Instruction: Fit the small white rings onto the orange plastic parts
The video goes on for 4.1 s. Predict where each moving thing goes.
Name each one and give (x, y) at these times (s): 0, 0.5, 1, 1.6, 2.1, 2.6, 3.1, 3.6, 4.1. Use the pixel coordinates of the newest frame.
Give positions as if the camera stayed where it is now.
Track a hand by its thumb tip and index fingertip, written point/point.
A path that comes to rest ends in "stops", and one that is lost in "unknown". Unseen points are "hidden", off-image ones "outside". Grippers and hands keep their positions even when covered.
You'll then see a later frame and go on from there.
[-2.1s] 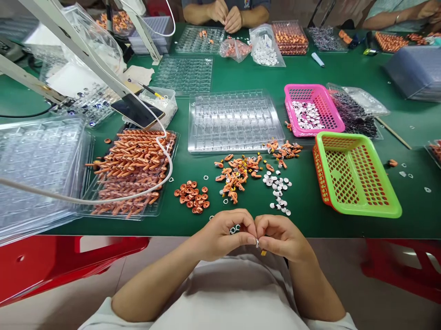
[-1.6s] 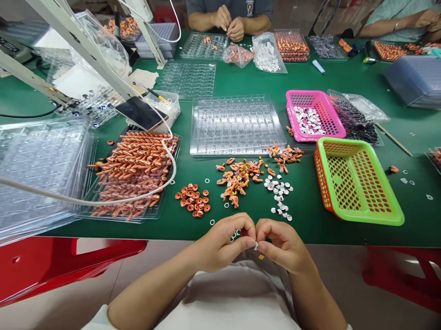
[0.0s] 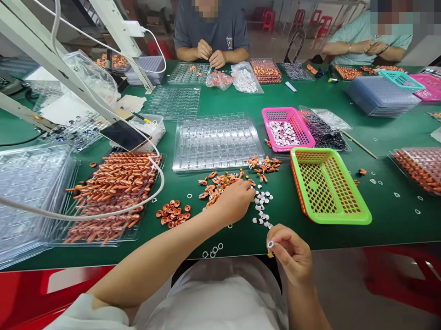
orange plastic part with yellow tip: (270, 252) (269, 249) (268, 242) (263, 241) (249, 244) (246, 243) (243, 242) stops
small white ring: (271, 244) (268, 241) (269, 233) (263, 233) (249, 239) (234, 241) (244, 233) (236, 231) (236, 233)
small white disc: (256, 195) (248, 206) (246, 213) (247, 209) (250, 214) (237, 227) (236, 232) (241, 232) (240, 235)
left hand: (252, 197)/(251, 201) (244, 210)/(246, 215) (245, 212)/(248, 216) (246, 210)/(248, 211) (246, 215)/(249, 213) (234, 230)/(237, 224) (233, 238)/(235, 232) (236, 234)/(241, 230) (235, 236)/(240, 233)
right hand: (273, 245)/(273, 247) (272, 241)/(271, 244) (273, 234)/(271, 237) (267, 237)/(266, 240) (256, 243)/(253, 243) (242, 247)/(236, 248) (247, 235)/(245, 240) (240, 230)/(241, 239) (239, 231)/(241, 239)

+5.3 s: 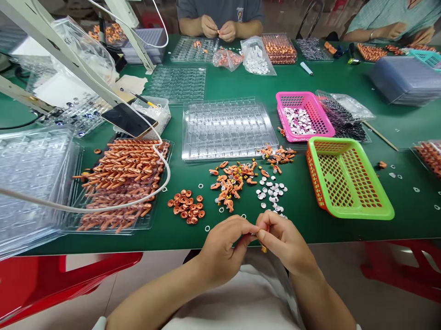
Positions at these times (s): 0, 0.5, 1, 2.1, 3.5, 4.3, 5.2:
orange plastic part with yellow tip: (263, 247) (261, 242) (260, 230) (261, 224) (251, 236) (258, 229) (253, 235)
small white disc: (253, 234) (254, 226) (251, 227) (253, 225) (251, 233) hidden hidden
round orange plastic cap: hidden hidden hidden hidden hidden (180, 202) (240, 211)
left hand: (251, 233)/(262, 234) (254, 228)/(256, 225) (255, 226)/(253, 225) (257, 226)/(256, 225) (254, 230)/(252, 220) (188, 199)/(191, 195) (240, 208)/(244, 203)
right hand: (257, 229)/(263, 237) (257, 226)/(258, 225) (258, 235)/(257, 223) (259, 229)/(253, 218) (257, 233)/(251, 230) (264, 228)/(258, 231) (259, 237)/(254, 235)

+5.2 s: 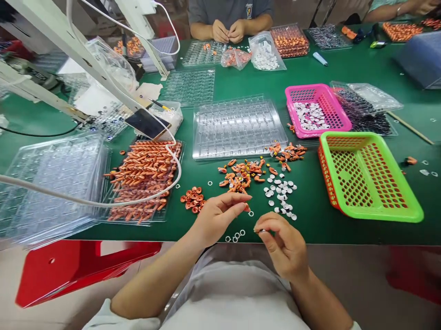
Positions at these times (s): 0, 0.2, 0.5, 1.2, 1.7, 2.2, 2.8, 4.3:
orange plastic part with yellow tip: (259, 232) (261, 232) (263, 232) (269, 233) (266, 234) (268, 235) (265, 228) (265, 232)
small white disc: hidden hidden hidden (270, 227) (264, 224) (263, 225) (261, 219) (260, 224)
round orange plastic cap: (247, 208) (257, 213) (258, 214) (257, 220) (259, 224) (259, 224) (258, 220) (258, 225)
left hand: (246, 205)/(250, 200) (259, 205)/(262, 203) (261, 211)/(263, 206) (262, 227)/(261, 219) (264, 228)/(265, 222) (263, 230)/(266, 223) (261, 223)/(261, 219) (262, 229)/(264, 224)
right hand: (265, 234)/(259, 232) (263, 237)/(257, 231) (267, 233)/(261, 226) (272, 226)/(266, 228) (268, 224)/(267, 230) (266, 225)/(267, 232) (265, 218)/(264, 223) (263, 223)/(266, 228)

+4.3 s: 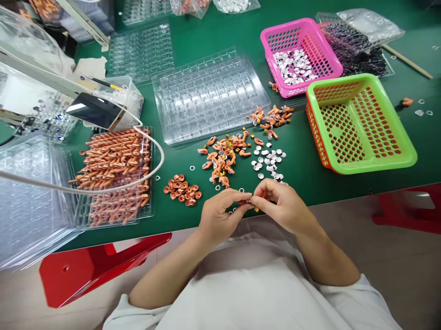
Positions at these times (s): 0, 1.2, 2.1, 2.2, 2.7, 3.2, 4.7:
orange plastic part with yellow tip: (255, 206) (254, 207) (249, 206) (248, 208) (245, 206) (254, 195) (252, 201)
right hand: (251, 198)/(255, 202) (250, 198)/(254, 205) (250, 200)/(252, 205) (251, 202)/(252, 207) (246, 200)/(247, 204) (250, 197)/(248, 193) (251, 201)/(250, 198)

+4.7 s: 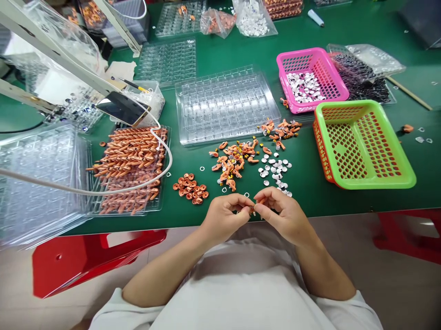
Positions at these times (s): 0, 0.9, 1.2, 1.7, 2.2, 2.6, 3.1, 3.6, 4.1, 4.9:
orange plastic part with yellow tip: (258, 205) (263, 213) (260, 210) (260, 205) (259, 209) (258, 214) (255, 202) (259, 202) (260, 201) (259, 198)
round orange plastic cap: (252, 211) (257, 214) (254, 210) (251, 208) (255, 209) (257, 211) (261, 212) (262, 208) stops
left hand: (251, 210)/(256, 210) (254, 215)/(260, 209) (253, 212)/(260, 208) (251, 205)/(252, 203) (255, 214)/(256, 206) (263, 222)/(264, 215) (261, 206)/(258, 201) (261, 205)/(262, 201) (263, 201)/(265, 195) (261, 201)/(261, 199)
right hand: (257, 205)/(255, 202) (260, 211)/(260, 216) (259, 209)/(258, 213) (262, 214)/(259, 198) (263, 208)/(257, 207) (261, 213)/(256, 214) (269, 209)/(265, 205) (267, 203)/(264, 202) (267, 203)/(263, 202) (271, 200)/(268, 188)

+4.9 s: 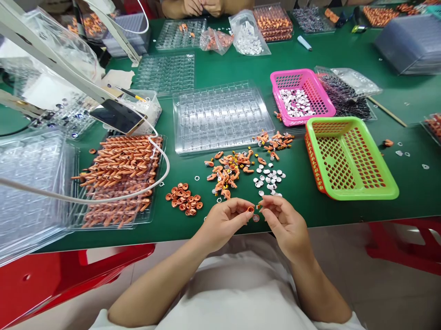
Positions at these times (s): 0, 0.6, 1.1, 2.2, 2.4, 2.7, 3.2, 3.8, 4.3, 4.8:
orange plastic part with yellow tip: (254, 209) (241, 194) (260, 215) (254, 216) (254, 210) (251, 209) (249, 229) (254, 210) (253, 214) (255, 210)
small white disc: (256, 218) (249, 191) hidden hidden hidden hidden hidden hidden hidden hidden
round orange plastic cap: (256, 219) (249, 192) (264, 224) (253, 224) (252, 217) (251, 224) (247, 236) hidden hidden hidden
left hand: (256, 213)/(256, 210) (243, 197)/(242, 194) (262, 223)/(261, 216) (258, 220)/(255, 213) (254, 210)/(255, 205) (253, 210)/(253, 205) (260, 227)/(258, 225) (256, 211)/(256, 207) (255, 211)/(256, 209) (254, 213)/(258, 204)
right hand: (266, 211)/(263, 199) (259, 220)/(256, 217) (265, 213)/(265, 209) (264, 218)/(263, 214) (262, 223)/(260, 218) (254, 234)/(249, 229) (257, 227)/(248, 220) (262, 213)/(260, 214) (259, 218)/(256, 220) (261, 216)/(257, 216)

